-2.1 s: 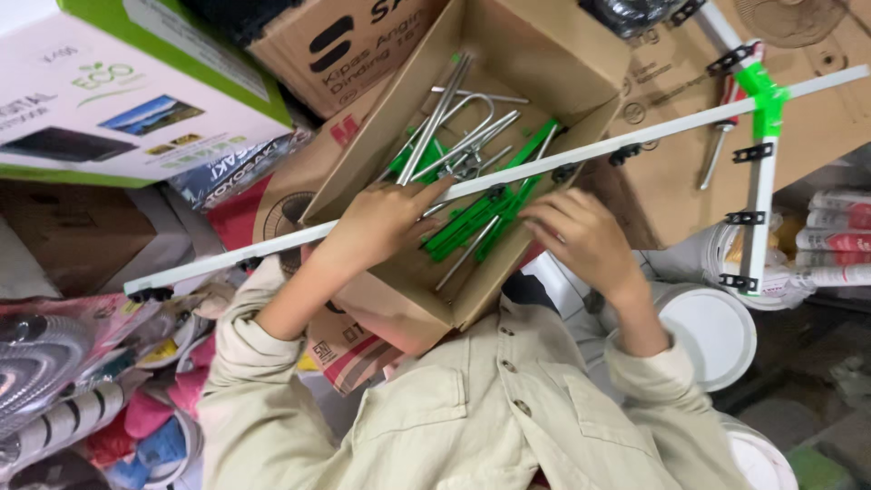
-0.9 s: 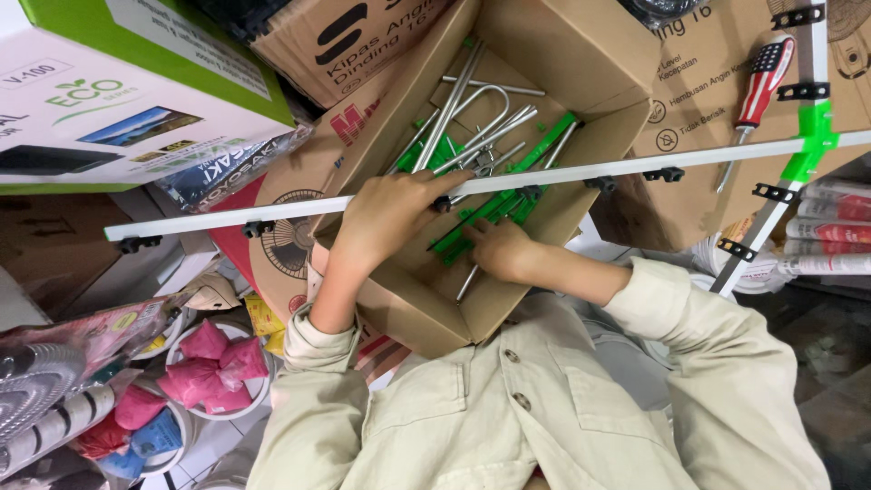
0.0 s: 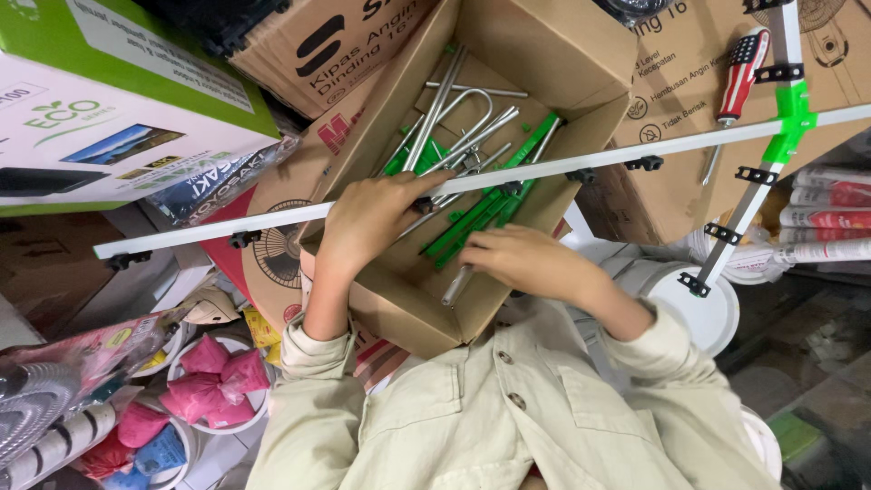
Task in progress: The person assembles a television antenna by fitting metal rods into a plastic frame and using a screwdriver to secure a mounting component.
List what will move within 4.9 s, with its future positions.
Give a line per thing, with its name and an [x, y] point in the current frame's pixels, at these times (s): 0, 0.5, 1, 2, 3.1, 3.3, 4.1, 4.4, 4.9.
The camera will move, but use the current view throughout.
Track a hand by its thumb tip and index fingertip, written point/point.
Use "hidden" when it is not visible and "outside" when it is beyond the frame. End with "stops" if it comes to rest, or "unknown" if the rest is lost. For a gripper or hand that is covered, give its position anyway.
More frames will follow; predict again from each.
single metal rod: [476, 259] [530, 224] [467, 257] hidden [440, 257] stops
pair of long metal rods: [434, 112] [434, 112] [434, 112] [434, 204] [555, 199] [553, 194] [566, 271] [562, 216] [514, 215]
left hand: [421, 215]/[448, 173] [421, 214]/[446, 171] [424, 213]/[448, 172] [422, 213]/[447, 174] [444, 207]/[454, 162] stops
right hand: [487, 274]/[470, 262] [521, 236]/[513, 229] [482, 259]/[483, 260] [450, 280]/[432, 274] [655, 178]/[641, 173] [643, 172]/[629, 167] [575, 309]/[588, 288] [534, 270]/[546, 255] [500, 281]/[484, 268]

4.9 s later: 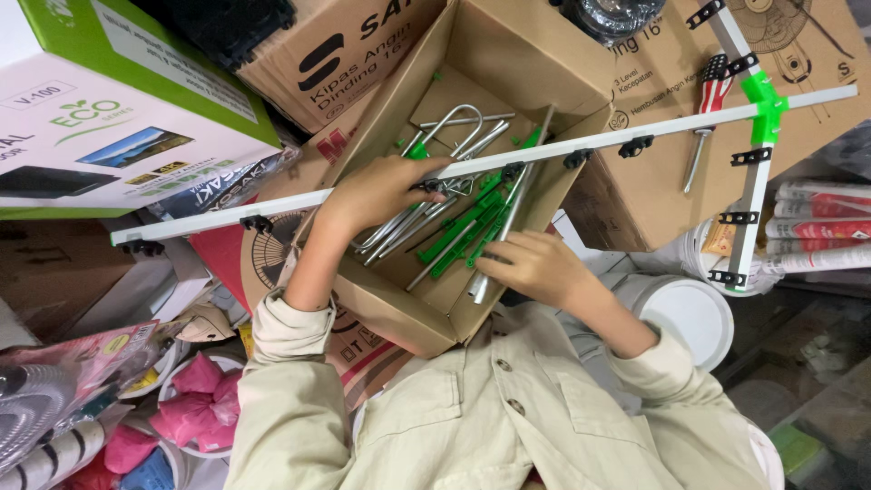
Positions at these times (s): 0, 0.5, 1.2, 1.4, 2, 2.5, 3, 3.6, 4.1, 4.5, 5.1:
aluminium antenna frame with green connector: [576, 146] [574, 143] [578, 146] [577, 144] [576, 142] [591, 135] [641, 121] [629, 134] [626, 132] [629, 119] [637, 117]
metal mounting clamp with wing nuts: [456, 185] [456, 185] [473, 195] [476, 196] [559, 190] [592, 173] [807, 161] outside outside outside outside
left hand: [442, 200]/[453, 162] [435, 199]/[440, 161] [436, 190]/[437, 157] [436, 188]/[436, 157] [428, 190]/[431, 159] [461, 200]/[470, 131] [553, 173]/[578, 103] [698, 141]/[689, 151] [704, 119]/[702, 142] [699, 108]/[697, 124] [692, 111]/[688, 124]
right hand: [500, 275]/[483, 262] [501, 267]/[480, 255] [487, 209]/[472, 200] [491, 211]/[480, 210] [580, 182]/[560, 179] [612, 164]/[579, 166] [774, 196]/[739, 182] [835, 178]/[786, 168] outside/[832, 141] outside/[846, 132] [866, 128]/[838, 121]

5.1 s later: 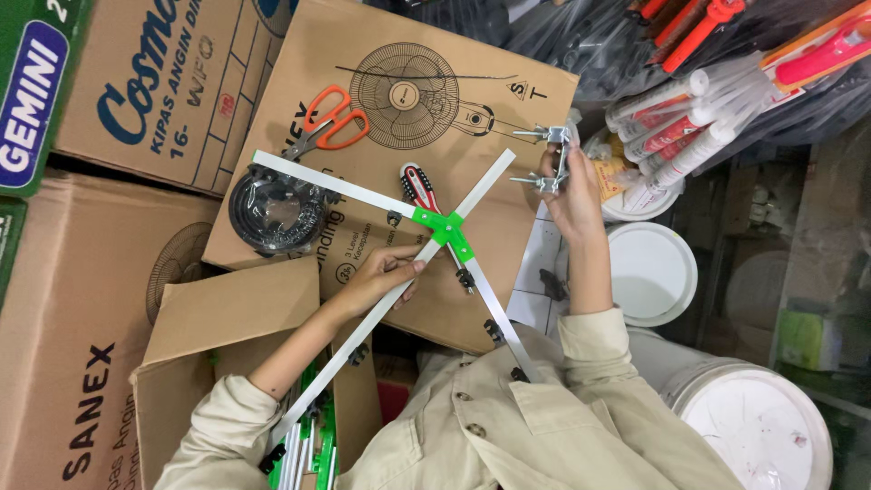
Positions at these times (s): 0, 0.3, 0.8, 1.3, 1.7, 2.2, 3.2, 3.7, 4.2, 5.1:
metal mounting clamp with wing nuts: [551, 159] [561, 153] [531, 144] [530, 141] [530, 138] [523, 141] [526, 143] [508, 128] [510, 129] [560, 158]
left hand: [421, 266]/[436, 257] [421, 267]/[435, 259] [425, 269]/[438, 258] [424, 269]/[440, 256] [426, 268]/[439, 258] [426, 268]/[443, 257] [428, 271]/[442, 256] [419, 257]/[430, 257] [420, 259]/[431, 255] [411, 267]/[406, 237]
right hand: [576, 145]/[553, 150] [584, 152]/[567, 153] [547, 149]/[534, 146] [538, 155]/[527, 139] [530, 158]/[521, 133] [525, 161]/[512, 140] [529, 162]/[520, 136] [519, 133]/[513, 115] [535, 127]/[514, 121] [591, 153]/[549, 135]

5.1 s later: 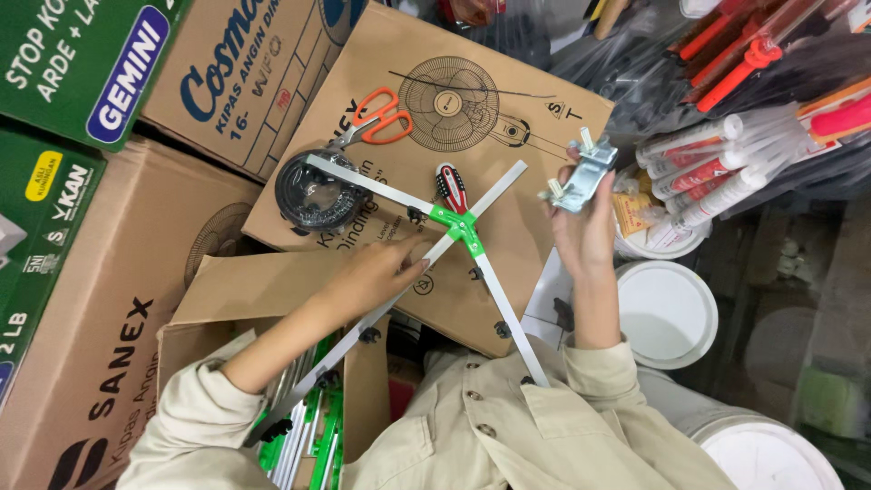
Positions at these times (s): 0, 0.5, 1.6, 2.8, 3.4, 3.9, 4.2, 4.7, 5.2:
metal mounting clamp with wing nuts: [581, 176] [497, 210] [470, 228] [464, 234] [462, 230] [462, 229] [455, 231] [454, 233] [446, 226]
left hand: [428, 264]/[427, 237] [480, 230]/[488, 191] [462, 243]/[452, 203] [454, 222]/[464, 224] [447, 236]/[441, 210] [459, 248]/[444, 211] [444, 223]/[450, 223] [446, 217]/[452, 227] [442, 211]/[448, 219]
right hand: [612, 173]/[573, 154] [501, 231]/[509, 197] [492, 236]/[486, 210] [475, 258]/[488, 245] [473, 244]/[492, 231] [476, 225]/[495, 233] [476, 227]/[486, 240] [465, 266]/[466, 242] [473, 259]/[468, 224]

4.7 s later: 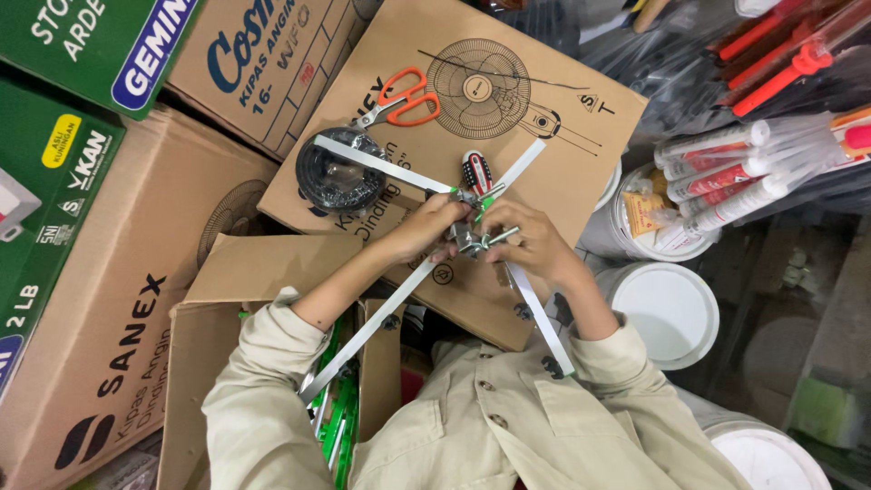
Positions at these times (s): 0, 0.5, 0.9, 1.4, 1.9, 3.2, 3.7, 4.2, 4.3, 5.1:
left hand: [465, 206]/[469, 217] [462, 200]/[467, 208] [457, 214]/[454, 210] stops
right hand: [483, 258]/[486, 233] [495, 252]/[493, 215] [497, 242]/[491, 226] [500, 233]/[498, 219] [498, 237]/[492, 216] [501, 234]/[497, 209] [519, 221]/[514, 209] [531, 237]/[499, 223] [536, 238]/[503, 229] [524, 229]/[499, 218]

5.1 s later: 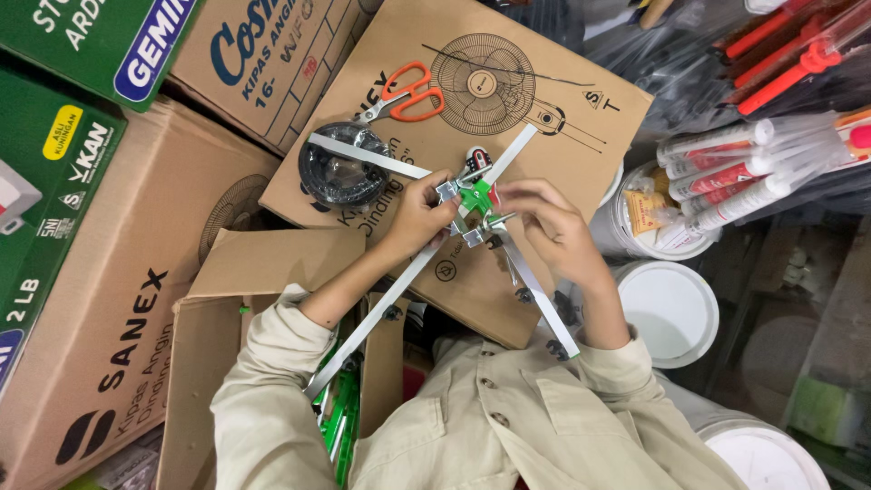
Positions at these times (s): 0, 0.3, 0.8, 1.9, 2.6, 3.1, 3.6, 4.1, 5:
metal mounting clamp with wing nuts: [464, 214] [465, 216] [467, 219] [464, 205] [464, 205] [465, 206] [467, 212] [474, 225] [479, 234]
left hand: [460, 199]/[455, 204] [462, 202]/[457, 206] [464, 203]/[466, 204] [459, 190]/[462, 200] [458, 190]/[461, 200] [460, 190]/[465, 200] [465, 198]/[472, 201] [471, 244]/[467, 216] [485, 250]/[477, 217]
right hand: [525, 227]/[501, 215] [527, 226]/[505, 217] [493, 249]/[482, 221] [497, 240]/[489, 206] [507, 236]/[499, 231] [497, 251]/[497, 204] [496, 246]/[486, 221] [506, 231]/[510, 186] [507, 236]/[494, 200]

